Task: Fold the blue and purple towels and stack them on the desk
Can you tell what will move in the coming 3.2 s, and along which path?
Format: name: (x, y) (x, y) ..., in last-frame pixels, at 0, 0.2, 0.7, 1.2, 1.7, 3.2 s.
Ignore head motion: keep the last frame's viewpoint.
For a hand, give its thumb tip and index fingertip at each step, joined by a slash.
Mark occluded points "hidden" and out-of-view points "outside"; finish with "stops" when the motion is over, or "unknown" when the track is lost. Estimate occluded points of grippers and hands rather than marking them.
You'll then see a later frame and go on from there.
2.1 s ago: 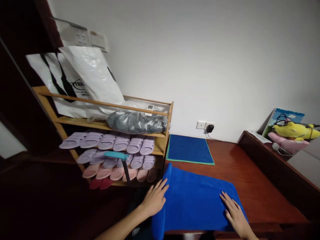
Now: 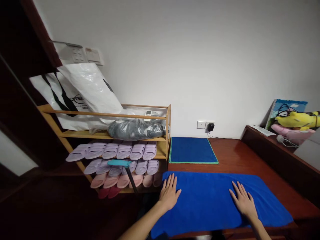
royal blue towel: (218, 202) (219, 201) (222, 198) (220, 187) stops
right hand: (231, 193)/(234, 182) (234, 193)/(237, 183) (234, 186)/(236, 177) (243, 178)/(246, 173) (232, 184)/(232, 172) (255, 181)/(256, 176)

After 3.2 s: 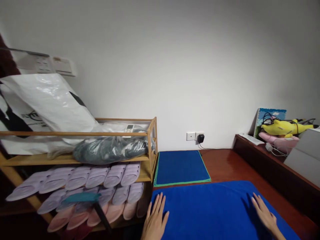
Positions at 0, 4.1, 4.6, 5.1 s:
royal blue towel: (215, 213) (225, 197) outside (194, 221)
left hand: (167, 214)/(167, 198) (212, 201)/(208, 194) (183, 176)/(182, 170) (162, 160)/(160, 155)

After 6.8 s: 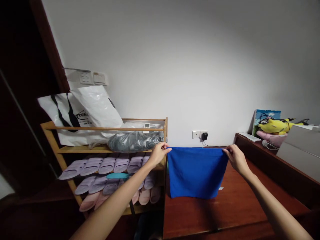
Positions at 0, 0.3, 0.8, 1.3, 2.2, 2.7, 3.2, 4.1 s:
royal blue towel: (195, 172) (198, 171) (190, 183) (194, 194) (200, 200) (200, 199) (197, 205) (190, 185)
left hand: (173, 149)/(170, 148) (173, 148)/(171, 148) (166, 148)/(163, 148) (166, 164)/(162, 163) (162, 178)/(160, 180) (158, 182)/(153, 181) unknown
right hand: (224, 150)/(226, 152) (230, 148)/(232, 152) (232, 165)/(233, 167) (242, 175)/(245, 182) (249, 183)/(249, 184) unknown

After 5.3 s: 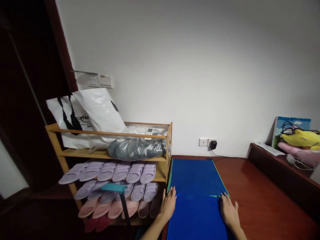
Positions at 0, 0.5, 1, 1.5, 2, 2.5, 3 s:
royal blue towel: (197, 219) (200, 235) outside outside (212, 226) (202, 209) (198, 198)
blue towel with green trim: (195, 177) (199, 191) (199, 202) (195, 203) stops
left hand: (175, 197)/(177, 188) (172, 216)/(176, 203) (171, 232)/(176, 223) (177, 211)/(173, 210) (175, 186)/(172, 186) (176, 166)/(174, 166) (178, 161)/(175, 162)
right hand: (222, 202)/(221, 195) (229, 222)/(227, 212) (237, 238)/(234, 227) (266, 227)/(265, 221) (261, 196)/(260, 193) (245, 174)/(243, 174) (225, 168)/(225, 167)

